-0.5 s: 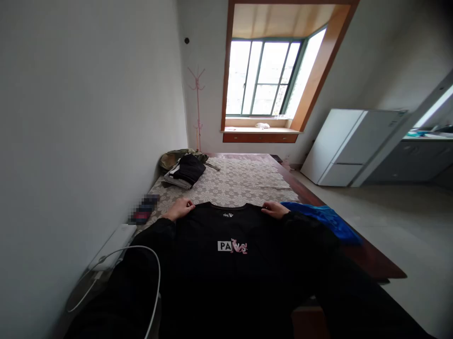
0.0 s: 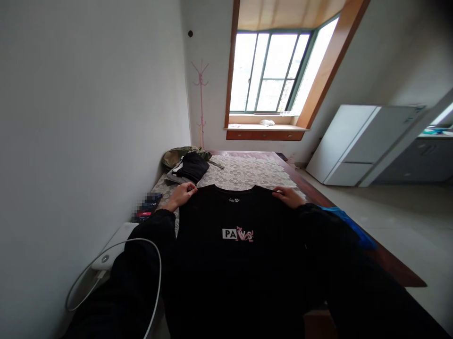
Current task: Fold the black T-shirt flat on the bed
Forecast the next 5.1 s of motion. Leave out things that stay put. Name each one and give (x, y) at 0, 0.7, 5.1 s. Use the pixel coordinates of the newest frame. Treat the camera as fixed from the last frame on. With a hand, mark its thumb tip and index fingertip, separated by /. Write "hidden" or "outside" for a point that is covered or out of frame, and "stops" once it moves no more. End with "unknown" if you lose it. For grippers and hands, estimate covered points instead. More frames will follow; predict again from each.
black T-shirt: (235, 259) (233, 262) (235, 272)
left hand: (196, 191)/(196, 191) (205, 232)/(208, 219) outside
right hand: (271, 194)/(271, 196) (267, 235)/(260, 222) unknown

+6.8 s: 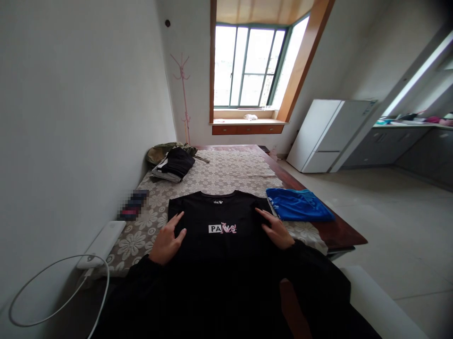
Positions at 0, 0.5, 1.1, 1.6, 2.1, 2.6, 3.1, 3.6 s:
black T-shirt: (222, 254) (220, 255) (221, 255) (221, 255) (221, 252) (221, 252) (222, 246) (221, 230)
right hand: (264, 226)/(254, 208) (298, 221)/(295, 206) (291, 220)/(290, 202) (274, 213)/(268, 206) (259, 202)/(261, 200) (251, 196)/(253, 197) (251, 187)/(250, 189) (250, 167)/(251, 168)

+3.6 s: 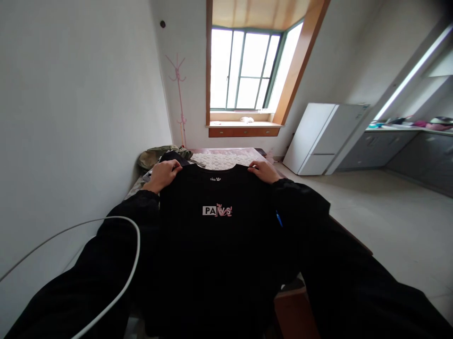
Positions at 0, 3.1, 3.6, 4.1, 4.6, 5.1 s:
black T-shirt: (217, 240) (218, 249) (219, 247) (218, 219) (216, 219) (214, 217)
left hand: (181, 170)/(179, 169) (89, 265)/(86, 262) (106, 226)/(111, 225) (168, 183)/(166, 186) (165, 185)/(165, 185) (166, 196)/(161, 193)
right hand: (248, 171)/(249, 171) (399, 267)/(389, 254) (351, 220)/(342, 217) unknown

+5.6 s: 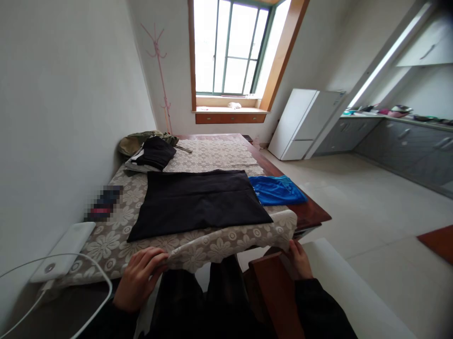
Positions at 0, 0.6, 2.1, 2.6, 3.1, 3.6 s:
black T-shirt: (200, 201) (200, 201) (201, 223) (202, 225) (198, 221) (199, 221)
left hand: (163, 267)/(169, 257) (139, 251)/(140, 245) (156, 197)/(159, 195) (157, 192)/(156, 190) (149, 185)/(150, 186) (177, 213)/(182, 202)

